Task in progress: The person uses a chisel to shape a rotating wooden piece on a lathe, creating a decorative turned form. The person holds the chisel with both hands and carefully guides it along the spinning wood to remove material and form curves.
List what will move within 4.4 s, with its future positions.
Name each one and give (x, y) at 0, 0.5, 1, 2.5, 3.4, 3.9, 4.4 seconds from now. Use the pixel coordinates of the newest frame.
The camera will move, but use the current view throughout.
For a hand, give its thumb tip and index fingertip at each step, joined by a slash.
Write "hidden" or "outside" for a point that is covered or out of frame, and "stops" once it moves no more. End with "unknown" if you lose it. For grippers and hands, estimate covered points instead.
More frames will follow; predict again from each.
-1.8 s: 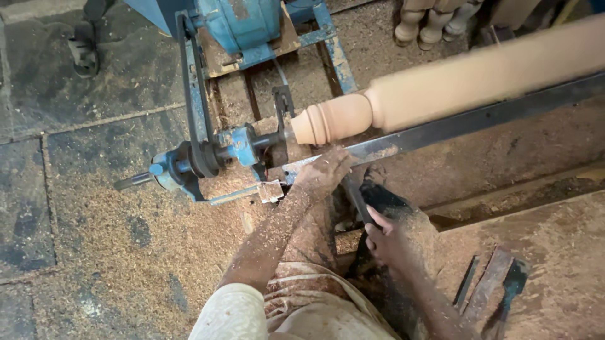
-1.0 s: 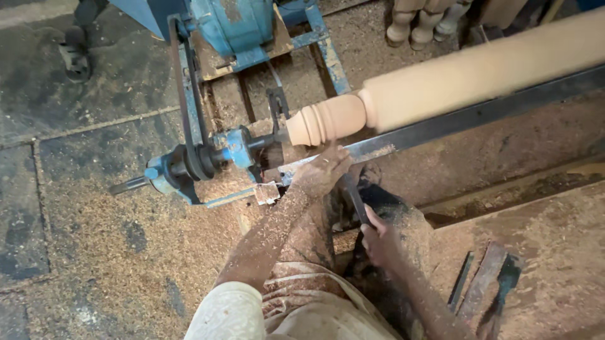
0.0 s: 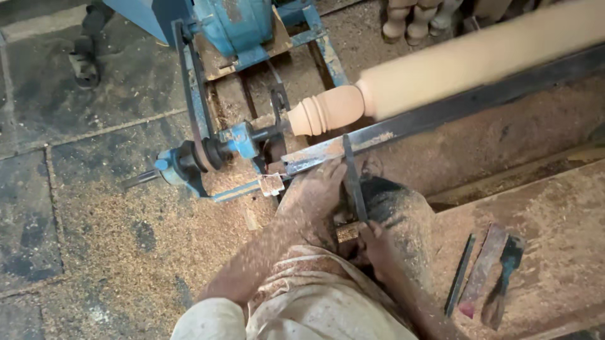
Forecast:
left hand: (342, 191)/(348, 170) (336, 166)/(353, 149) (337, 164)/(353, 148) (336, 163)/(346, 148) stops
right hand: (362, 225)/(361, 234) (363, 211)/(365, 191) (376, 208)/(374, 187) (375, 207)/(374, 189) (375, 204)/(371, 186) (348, 215)/(349, 199) (360, 213)/(361, 196)

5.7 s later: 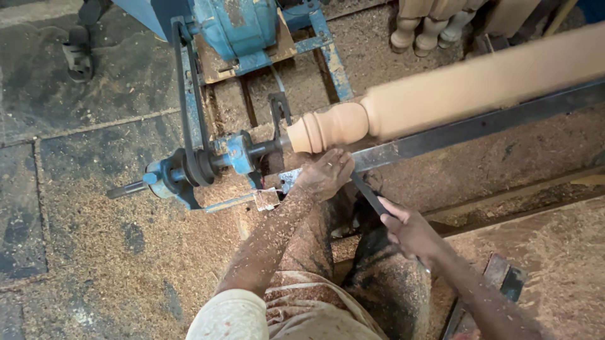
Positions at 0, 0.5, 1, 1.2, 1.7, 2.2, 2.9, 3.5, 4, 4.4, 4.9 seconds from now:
long flat metal chisel: (368, 194) (372, 191) (366, 195) (362, 195) (349, 203) (317, 224) (370, 200) (375, 192) (377, 190) (371, 195) (372, 195)
left hand: (347, 179)/(350, 159) (346, 179)/(351, 159) (341, 178)/(348, 158) (340, 179)/(348, 159) (338, 181)/(349, 161) (325, 242)/(332, 216) (350, 177)/(368, 161) (351, 179)/(366, 160) (345, 174)/(360, 159) stops
right hand: (382, 218)/(381, 198) (389, 214)/(383, 197) (381, 219)/(378, 200) (373, 221)/(371, 201) (354, 226)/(355, 209) (345, 241)/(343, 221) (373, 229)/(374, 209) (387, 225)/(385, 203) (394, 219)/(389, 197) (381, 221)/(378, 200) (382, 224)/(380, 203)

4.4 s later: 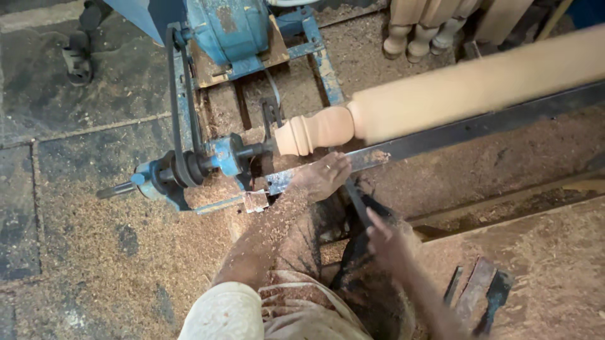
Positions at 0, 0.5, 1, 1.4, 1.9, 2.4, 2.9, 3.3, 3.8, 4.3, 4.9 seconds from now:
long flat metal chisel: (357, 202) (358, 201) (360, 199) (359, 197) (359, 195) (352, 204) (357, 197) (360, 196) (364, 189) (365, 186) (336, 201)
left hand: (334, 180)/(347, 163) (334, 180)/(349, 163) (336, 182)/(347, 161) (331, 184)/(346, 161) (332, 179)/(341, 160) (331, 181)/(345, 164) (333, 182)/(343, 161) (334, 182)/(343, 159) (340, 180)/(343, 157) (342, 183)/(344, 160) (309, 249)/(312, 230)
right hand: (366, 228)/(364, 207) (367, 231)/(366, 210) (373, 227)/(371, 206) (374, 224)/(374, 204) (375, 221)/(370, 202) (360, 232)/(359, 212) (371, 226)/(366, 204) (375, 222)/(374, 201) (382, 209)/(378, 191) (388, 206)/(378, 190) (355, 242)/(349, 220)

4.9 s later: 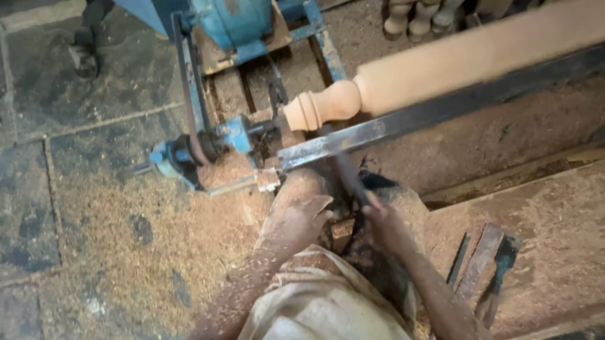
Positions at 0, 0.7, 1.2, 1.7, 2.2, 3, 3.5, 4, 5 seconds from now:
long flat metal chisel: (348, 175) (377, 176) (376, 172) (371, 174) (366, 175) (375, 173) (381, 169) (381, 163) (385, 166)
left hand: (326, 218)/(327, 201) (358, 165)/(373, 152) (355, 162)/(371, 149) (353, 160)/(367, 146) (351, 161)/(367, 146) (353, 158)/(369, 144) (359, 146)/(369, 140) (328, 139)/(351, 119) (355, 151)/(363, 136)
right hand: (368, 213)/(362, 192) (384, 205)/(383, 187) (388, 205)/(386, 185) (382, 206)/(381, 188) (368, 206)/(369, 190) (387, 204)/(385, 187) (395, 199)/(396, 179) (398, 194)/(395, 175) (403, 188)/(397, 169)

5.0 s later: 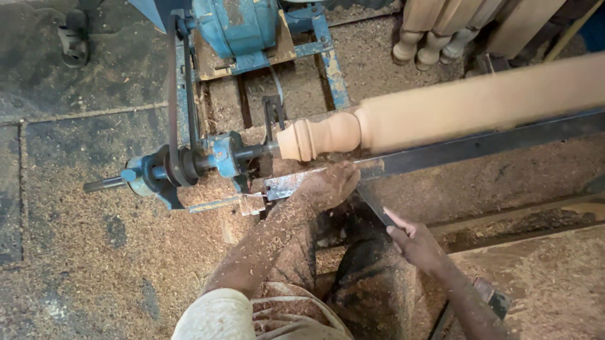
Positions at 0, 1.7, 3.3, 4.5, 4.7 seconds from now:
long flat metal chisel: (373, 203) (347, 217) (345, 209) (343, 207) (341, 206)
left hand: (344, 183)/(354, 169) (305, 174)/(318, 171) (315, 189)/(334, 174) (305, 184)/(323, 170) (304, 185)/(318, 169)
right hand: (389, 230)/(386, 208) (361, 248)/(360, 224) (359, 242)/(359, 219) (353, 239)/(354, 219) (353, 240)/(353, 220)

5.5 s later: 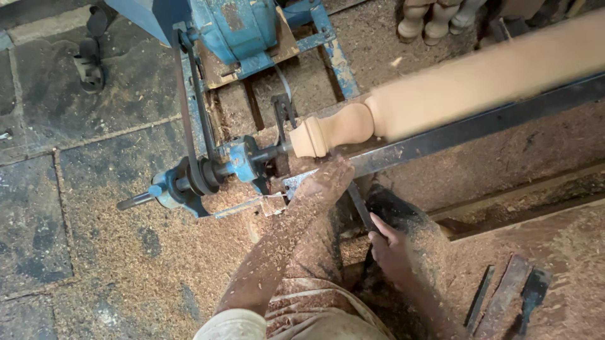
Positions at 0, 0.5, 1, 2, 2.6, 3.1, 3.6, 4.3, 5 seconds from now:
long flat metal chisel: (359, 203) (354, 206) (351, 209) (368, 207) (377, 199) (382, 192) (389, 186) (365, 209) (367, 207)
left hand: (337, 184)/(345, 167) (337, 183)/(347, 168) (337, 184)/(350, 168) (347, 185)/(361, 169) (347, 184)/(359, 167) (348, 182)/(360, 165) (348, 181)/(359, 164) (354, 185)/(366, 169) (353, 184)/(363, 167)
right hand: (371, 236)/(370, 216) (361, 239)/(362, 219) (352, 239)/(358, 221) (376, 237)/(378, 216) (395, 230)/(392, 205) (404, 217)/(399, 194) (413, 203)/(406, 186) (364, 245)/(368, 224) (373, 240)/(376, 218)

